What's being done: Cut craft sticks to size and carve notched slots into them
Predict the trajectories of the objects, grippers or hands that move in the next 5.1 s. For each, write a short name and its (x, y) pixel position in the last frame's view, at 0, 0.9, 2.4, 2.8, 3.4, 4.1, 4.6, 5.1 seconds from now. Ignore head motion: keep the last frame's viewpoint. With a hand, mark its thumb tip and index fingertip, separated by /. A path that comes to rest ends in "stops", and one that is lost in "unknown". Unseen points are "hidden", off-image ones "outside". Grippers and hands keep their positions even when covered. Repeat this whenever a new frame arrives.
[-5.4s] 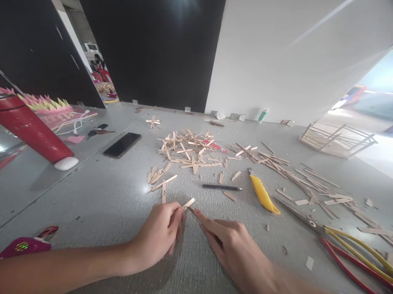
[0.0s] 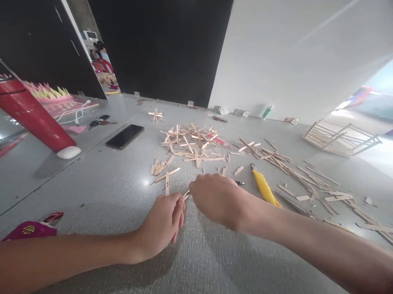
wooden craft stick with marked slot: (185, 196) (187, 196) (185, 197) (187, 194) (188, 195) (196, 212) (180, 193) (182, 198)
slim metal craft knife: hidden (193, 198) hidden hidden (195, 209) (203, 220) (202, 219) (200, 218)
left hand: (184, 205)/(180, 222) (185, 202)/(180, 222) (184, 206)/(180, 223) (185, 203)/(180, 222) (185, 201)/(181, 221) (174, 225)/(190, 220) (172, 197)/(181, 214) (171, 202)/(181, 217)
right hand: (219, 208)/(209, 217) (218, 228)/(206, 224) (212, 215)/(204, 222) (209, 213)/(203, 218) (215, 225)/(199, 217) (204, 227)/(193, 223) unknown

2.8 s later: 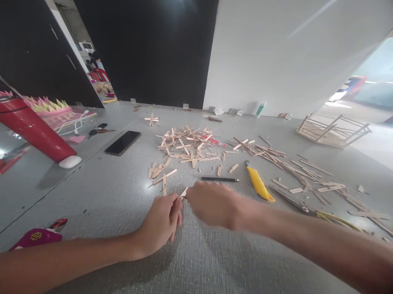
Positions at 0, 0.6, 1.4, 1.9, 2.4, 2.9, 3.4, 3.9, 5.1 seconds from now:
wooden craft stick with marked slot: (183, 194) (184, 195) (189, 210) (173, 193) (175, 198) (187, 208) (188, 260) (194, 248) (179, 240)
slim metal craft knife: hidden (192, 209) (197, 217) (196, 216) (195, 216) (202, 207) stops
yellow utility knife: (258, 183) (258, 183) (258, 183) (258, 183) (258, 183) (255, 172) (267, 221) hidden (208, 240)
left hand: (182, 203)/(177, 221) (181, 201)/(178, 221) (170, 223)/(184, 218) (165, 197)/(175, 213) (165, 201)/(175, 215) (187, 212)/(181, 236) (183, 249)/(179, 259) (198, 274)/(205, 230) (198, 282)/(199, 229)
right hand: (204, 211)/(199, 216) (212, 222)/(197, 216) (199, 223)/(189, 221) unknown

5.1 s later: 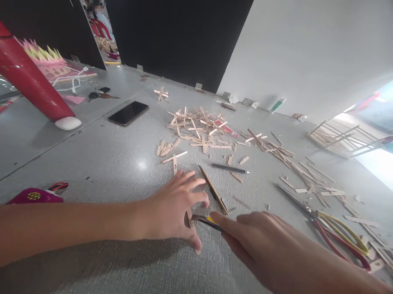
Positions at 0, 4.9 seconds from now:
slim metal craft knife: (214, 190) (214, 182)
yellow utility knife: (218, 224) (269, 198)
right hand: (253, 242)/(218, 231) (221, 188)/(214, 194)

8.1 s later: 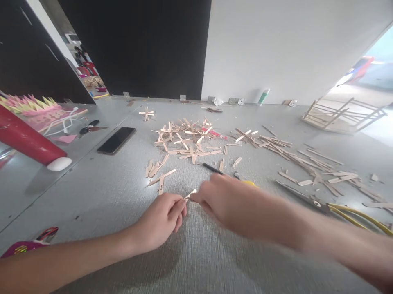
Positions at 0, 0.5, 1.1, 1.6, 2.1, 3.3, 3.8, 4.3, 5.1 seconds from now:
wooden craft stick with marked slot: (188, 197) (189, 199) (187, 200) (185, 203) (185, 201) (186, 197) (185, 197) (186, 197) (193, 224)
slim metal craft knife: (192, 200) (191, 203) (191, 203) hidden hidden hidden (188, 204) (192, 213) (200, 230)
left hand: (188, 200)/(183, 220) (191, 200)/(183, 221) (189, 197)/(180, 216) (188, 201)/(179, 213) (188, 202)/(181, 213) (190, 200)/(179, 213) (191, 199)/(179, 212) (189, 199)/(180, 213) (174, 236)/(187, 235)
right hand: (208, 204)/(206, 216) (221, 220)/(201, 209) (221, 236)/(198, 213) (212, 197)/(214, 211) (220, 207)/(217, 219) unknown

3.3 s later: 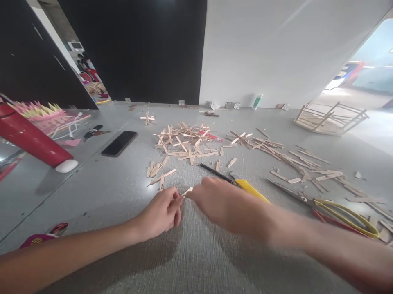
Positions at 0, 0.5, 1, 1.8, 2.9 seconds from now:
wooden craft stick with marked slot: (185, 194) (184, 194) (185, 194) (189, 212) (193, 221)
slim metal craft knife: hidden (186, 199) (189, 206) (196, 219) (181, 199)
left hand: (188, 197)/(178, 208) (189, 196)/(178, 208) (187, 196)/(179, 209) (173, 222)/(185, 222) (179, 226)/(183, 229)

